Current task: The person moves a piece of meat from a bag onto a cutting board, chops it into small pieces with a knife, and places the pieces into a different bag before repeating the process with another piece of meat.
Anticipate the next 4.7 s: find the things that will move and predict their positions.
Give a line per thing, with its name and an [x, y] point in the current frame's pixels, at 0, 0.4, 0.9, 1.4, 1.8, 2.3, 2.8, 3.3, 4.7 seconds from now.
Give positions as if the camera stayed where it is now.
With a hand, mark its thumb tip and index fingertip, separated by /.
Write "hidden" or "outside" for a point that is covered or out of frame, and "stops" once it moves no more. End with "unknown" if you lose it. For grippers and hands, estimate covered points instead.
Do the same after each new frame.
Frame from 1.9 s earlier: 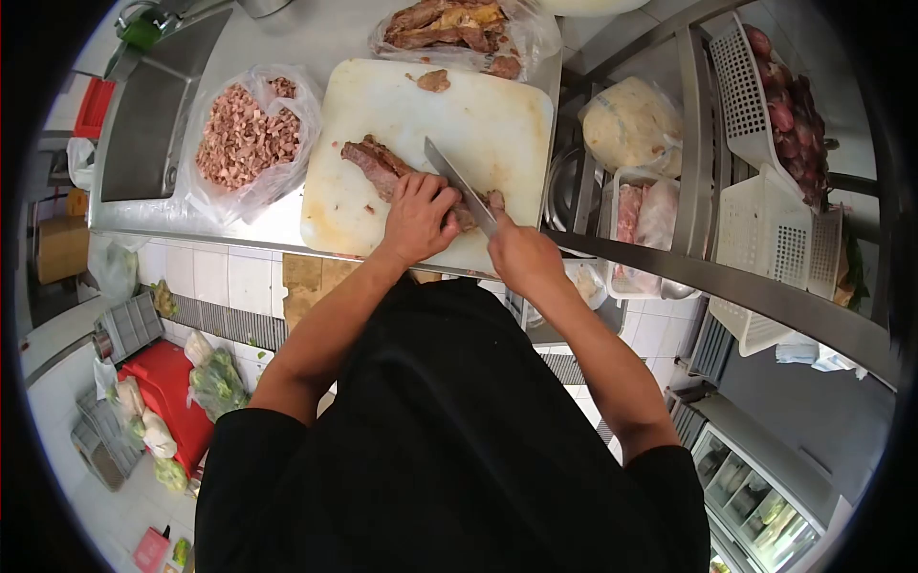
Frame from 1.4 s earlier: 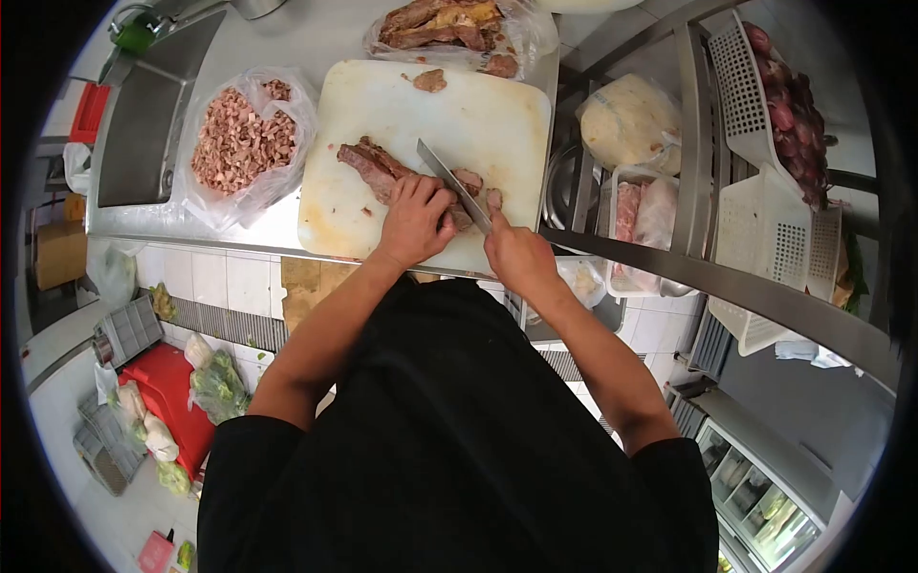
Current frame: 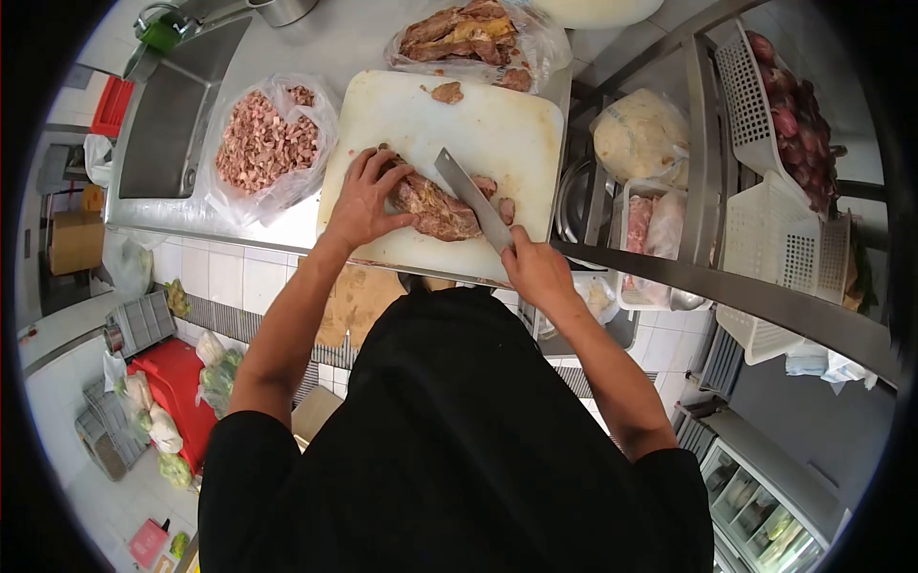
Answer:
steel kitchen knife: [478, 203] [504, 220] [458, 179] [455, 179] [496, 224] [470, 201] [487, 218] [461, 188] [488, 224]
left hand: [414, 216]/[410, 166] [448, 215]/[443, 185] [463, 219]/[460, 198] [463, 220]/[460, 199] [463, 218]/[460, 198] [462, 219]/[459, 199] [460, 215]/[459, 199] [459, 214]/[458, 199] [446, 213]/[449, 194]
right hand: [506, 246]/[516, 237] [540, 268]/[551, 263] [493, 222]/[503, 219] [487, 223]/[497, 214] [531, 273]/[539, 258] [500, 247]/[507, 238] [519, 267]/[526, 250] [491, 238]/[498, 233] [520, 270]/[529, 262]

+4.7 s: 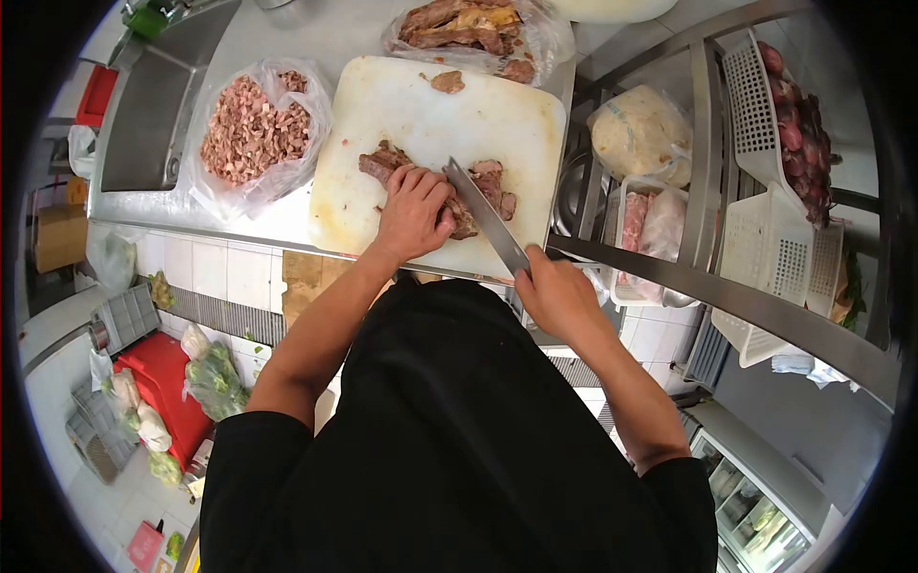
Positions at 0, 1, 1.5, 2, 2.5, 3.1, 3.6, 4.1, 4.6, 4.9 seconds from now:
steel kitchen knife: [491, 222] [486, 221] [454, 187] [476, 208] [493, 223] [489, 216] [451, 171] [437, 160] [479, 214] [447, 185]
left hand: [446, 208]/[449, 188] [447, 207]/[446, 187] [446, 207]/[443, 190] [416, 213]/[413, 163] [451, 207]/[451, 188] [451, 206]/[447, 187] [453, 207]/[447, 188] [448, 207]/[441, 187] [443, 215]/[437, 186] [442, 214]/[434, 188]
right hand: [523, 270]/[532, 261] [518, 273]/[526, 265] [484, 239]/[492, 235] [505, 252]/[516, 246] [535, 276]/[545, 272] [522, 263]/[529, 254] [485, 213]/[494, 210] [468, 210]/[477, 207] [515, 259]/[524, 255] [482, 236]/[489, 229]

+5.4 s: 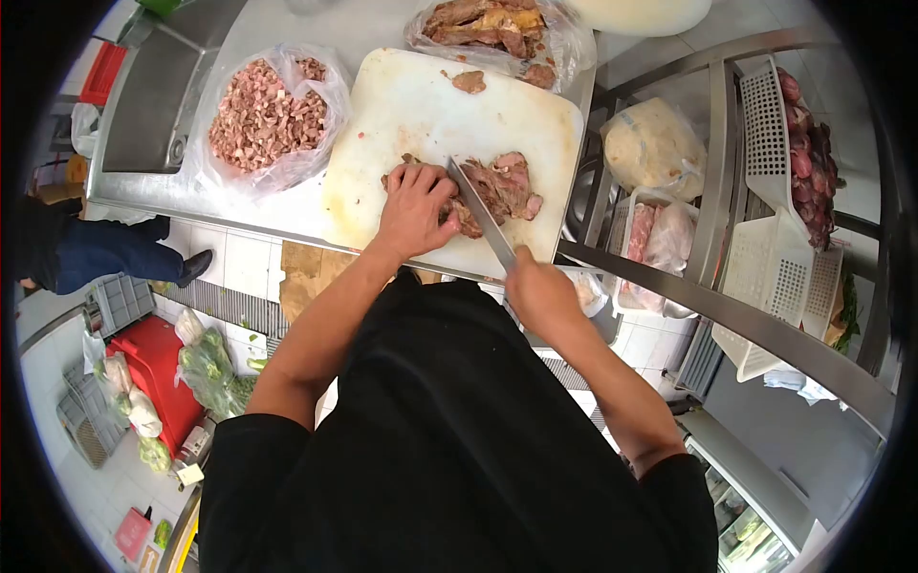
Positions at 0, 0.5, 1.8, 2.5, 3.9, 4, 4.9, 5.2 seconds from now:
steel kitchen knife: [483, 216] [491, 221] [481, 206] [445, 153] [456, 178] [446, 156] [441, 151] [473, 212]
right hand: [513, 268]/[519, 261] [521, 272]/[528, 267] [510, 259]/[519, 253] [476, 206]/[485, 203] [479, 232]/[489, 231] [472, 209]/[482, 209] [468, 200]/[479, 197] [501, 257]/[509, 255]

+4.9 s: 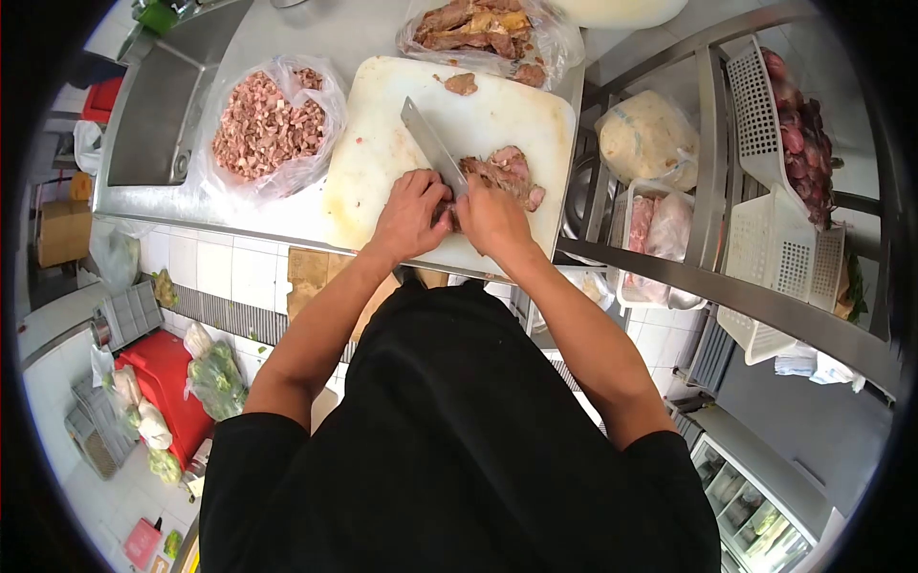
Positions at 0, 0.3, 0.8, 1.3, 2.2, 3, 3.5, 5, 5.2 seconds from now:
steel kitchen knife: [436, 150] [470, 209] [456, 150] [439, 178] [422, 144] [451, 203] [436, 176] [442, 199] [426, 174]
left hand: [446, 212]/[443, 193] [447, 210]/[439, 194] [437, 208]/[433, 185] [441, 207]/[435, 188] [431, 208]/[432, 194] stops
right hand: [464, 196]/[475, 194] [499, 251]/[508, 249] [482, 198]/[493, 197] [469, 224]/[478, 224] [449, 193]/[458, 193] [481, 249]/[491, 239] [468, 219]/[474, 215] [478, 236]/[481, 232] [464, 222]/[469, 220]

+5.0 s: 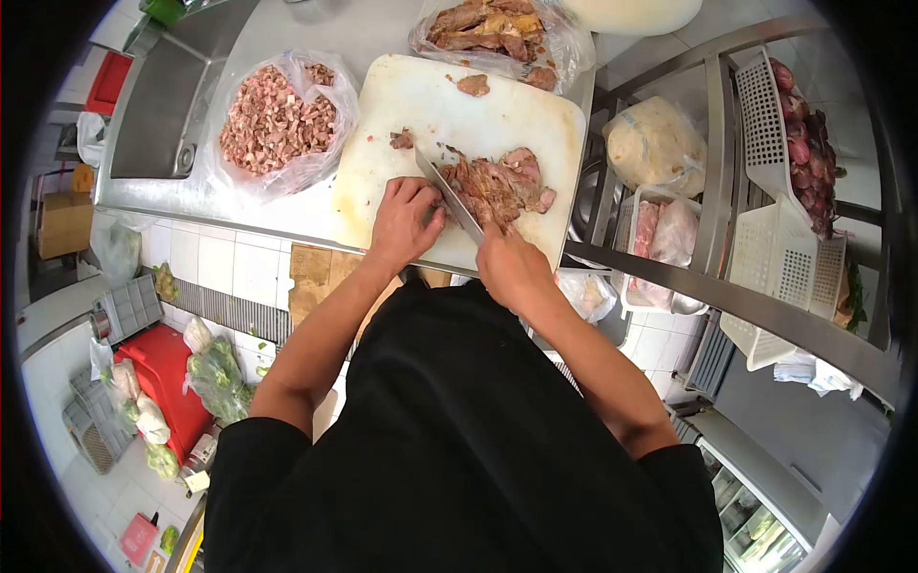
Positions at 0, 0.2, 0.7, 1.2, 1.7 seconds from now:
steel kitchen knife: [453, 201] [437, 175] [463, 211] [439, 152] [419, 160]
right hand: [489, 238]/[491, 234] [474, 224]/[480, 221] [496, 255]/[504, 252] [470, 199]/[481, 198] [452, 204]/[462, 203]

